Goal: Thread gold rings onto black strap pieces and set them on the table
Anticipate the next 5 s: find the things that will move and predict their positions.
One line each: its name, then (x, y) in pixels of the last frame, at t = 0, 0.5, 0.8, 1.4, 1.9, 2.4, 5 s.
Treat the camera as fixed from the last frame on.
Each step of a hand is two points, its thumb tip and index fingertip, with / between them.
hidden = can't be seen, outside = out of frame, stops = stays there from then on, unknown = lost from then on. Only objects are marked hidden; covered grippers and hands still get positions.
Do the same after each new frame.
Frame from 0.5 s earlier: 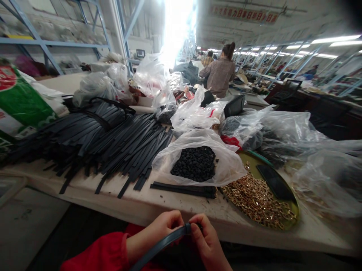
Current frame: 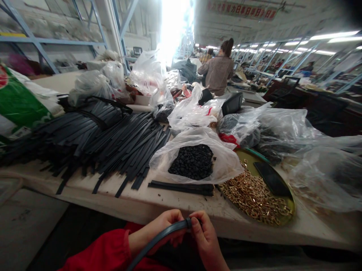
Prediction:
black strap with loop: (158, 238) (152, 246) (142, 254) (161, 251) (182, 187) (180, 179) hidden
left hand: (191, 229)/(183, 227) (192, 220)/(186, 230) (191, 228)/(183, 238) (185, 234)/(182, 243) (176, 189)/(178, 186) (195, 188)/(196, 189) (143, 155)/(143, 156)
right hand: (193, 221)/(189, 222) (197, 218)/(193, 223) (194, 227)/(190, 229) (191, 226)/(185, 222) (211, 188)/(212, 185) (201, 221)/(199, 215) unknown

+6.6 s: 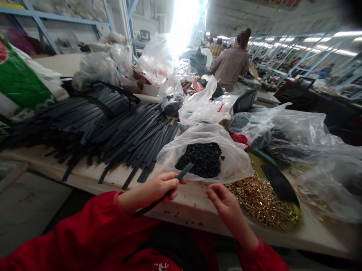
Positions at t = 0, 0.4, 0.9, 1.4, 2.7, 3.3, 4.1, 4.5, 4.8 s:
black strap piece: (161, 196) (160, 210) (162, 208) (161, 226) (173, 232) (176, 224) (176, 225) (177, 211) (170, 206)
small black keeper loop: hidden (204, 169) (204, 180) (199, 202) (187, 221) (187, 221) hidden hidden hidden
gold ring: hidden hidden hidden hidden hidden hidden (250, 186) (210, 202) (194, 205)
left hand: (182, 183)/(186, 186) (177, 198)/(186, 195) (183, 188)/(189, 200) (179, 215)/(184, 219) (187, 227)/(184, 237) (192, 223)/(186, 234) (193, 223)/(193, 228) (200, 202)/(198, 207) (193, 206)/(191, 208)
right hand: (207, 192)/(206, 194) (203, 169)/(205, 168) (206, 181)/(207, 184) (201, 202)/(201, 199) (188, 223)/(187, 222) (198, 216)/(197, 212) (251, 188)/(248, 190) (213, 203)/(211, 202) (197, 203)/(193, 209)

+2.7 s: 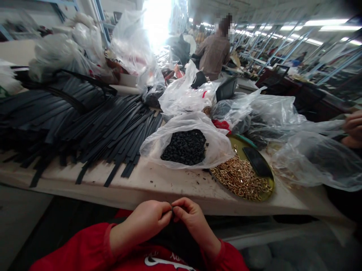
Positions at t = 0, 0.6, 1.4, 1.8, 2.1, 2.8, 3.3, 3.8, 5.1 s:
black strap piece: (158, 220) (161, 212) (160, 213) (160, 199) (154, 196) (153, 199) (150, 211) (151, 212) (153, 212)
gold ring: hidden hidden (231, 167) (192, 186) (177, 191) (175, 191) (178, 195) (180, 192) (171, 201)
left hand: (171, 213)/(170, 222) (177, 208)/(171, 219) (176, 208)/(177, 213) (182, 187)/(181, 192) (176, 192)/(175, 195) (173, 190)/(172, 193) (168, 200)/(168, 209) (169, 203)/(169, 212) (174, 204)/(169, 208)
right hand: (173, 209)/(172, 208) (183, 201)/(182, 198) (232, 169)/(229, 171) (195, 186)/(193, 186) (179, 189)/(177, 195) (177, 189)/(176, 190) (181, 193)/(180, 195) (179, 194)/(181, 190) (172, 205)/(172, 201)

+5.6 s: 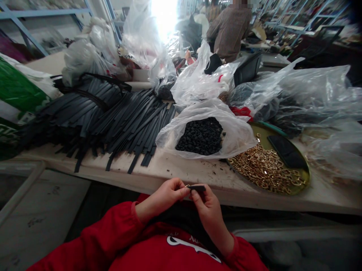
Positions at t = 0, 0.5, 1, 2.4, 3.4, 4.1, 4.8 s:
black strap piece: (173, 196) (175, 192) (169, 181) (168, 177) (163, 182) (166, 186) (166, 185)
small black keeper loop: hidden hidden hidden (192, 167) (184, 178) (185, 181) (187, 180)
left hand: (190, 189)/(183, 192) (188, 189)/(183, 196) (187, 174)/(187, 182) (188, 168)/(186, 170) (181, 178)/(183, 177) (183, 182)/(183, 183) (184, 180)/(181, 185)
right hand: (192, 191)/(190, 191) (191, 188)/(193, 190) (207, 156)/(205, 157) (195, 168)/(196, 166) (186, 176)/(186, 177) (183, 185)/(185, 186) (185, 183)/(188, 185)

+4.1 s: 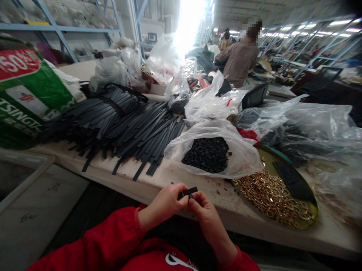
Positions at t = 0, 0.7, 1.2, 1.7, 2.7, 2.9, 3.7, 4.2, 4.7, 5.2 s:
black strap piece: (171, 199) (171, 198) (170, 205) (169, 210) (176, 205) (175, 209) (177, 209) (179, 222) (183, 229) (183, 225)
gold ring: hidden hidden hidden hidden (192, 202) (192, 204) (203, 204) (208, 216) (212, 224) (207, 218)
small black keeper loop: (191, 196) (194, 196) (195, 195) (193, 203) (197, 203) (196, 207) (190, 206) (193, 217) stops
left hand: (188, 198)/(188, 199) (190, 196)/(186, 200) (186, 198)/(184, 206) (186, 205)/(184, 215) (188, 201)/(184, 201) (194, 208)/(189, 209) (190, 208)/(194, 205) (193, 218)/(194, 211) (193, 220)/(188, 235) (193, 225)/(187, 232)
right hand: (189, 200)/(190, 202) (192, 199)/(194, 201) (197, 196)/(196, 199) (195, 203)/(195, 200) (211, 201)/(198, 200) (198, 207)/(192, 201) (192, 202)/(194, 200) (196, 217)/(198, 218) (198, 223)/(199, 221) (198, 215)/(193, 213)

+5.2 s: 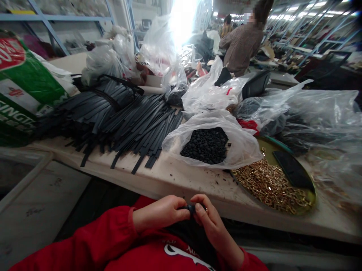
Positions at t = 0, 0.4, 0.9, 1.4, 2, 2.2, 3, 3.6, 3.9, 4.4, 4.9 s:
black strap piece: (181, 215) (182, 216) (189, 225) (188, 221) (169, 224) (168, 228) (175, 221) (190, 175) (186, 175) stops
gold ring: (204, 207) (205, 209) (209, 224) (209, 216) (209, 214) hidden hidden hidden hidden hidden hidden
small black keeper loop: (191, 209) (192, 208) (195, 216) (196, 210) (195, 213) (197, 212) (199, 209) hidden hidden hidden hidden
black strap piece: hidden hidden hidden hidden hidden hidden hidden hidden (152, 141) (158, 149) (179, 200)
left hand: (191, 214)/(185, 221) (192, 213)/(185, 226) (194, 220)/(190, 232) (197, 219)/(189, 231) (200, 210)/(192, 214) (200, 206)/(192, 214) (199, 211)/(193, 220) (187, 173)/(185, 175) (154, 139)/(152, 139) (157, 142)/(153, 145) (187, 207)/(185, 217)
right hand: (196, 205)/(191, 203) (197, 207)/(191, 203) (200, 216)/(194, 210) (202, 210)/(196, 204) (200, 206)/(193, 202) (202, 204)/(195, 200) (203, 203)/(195, 198) (213, 176)/(214, 174) unknown

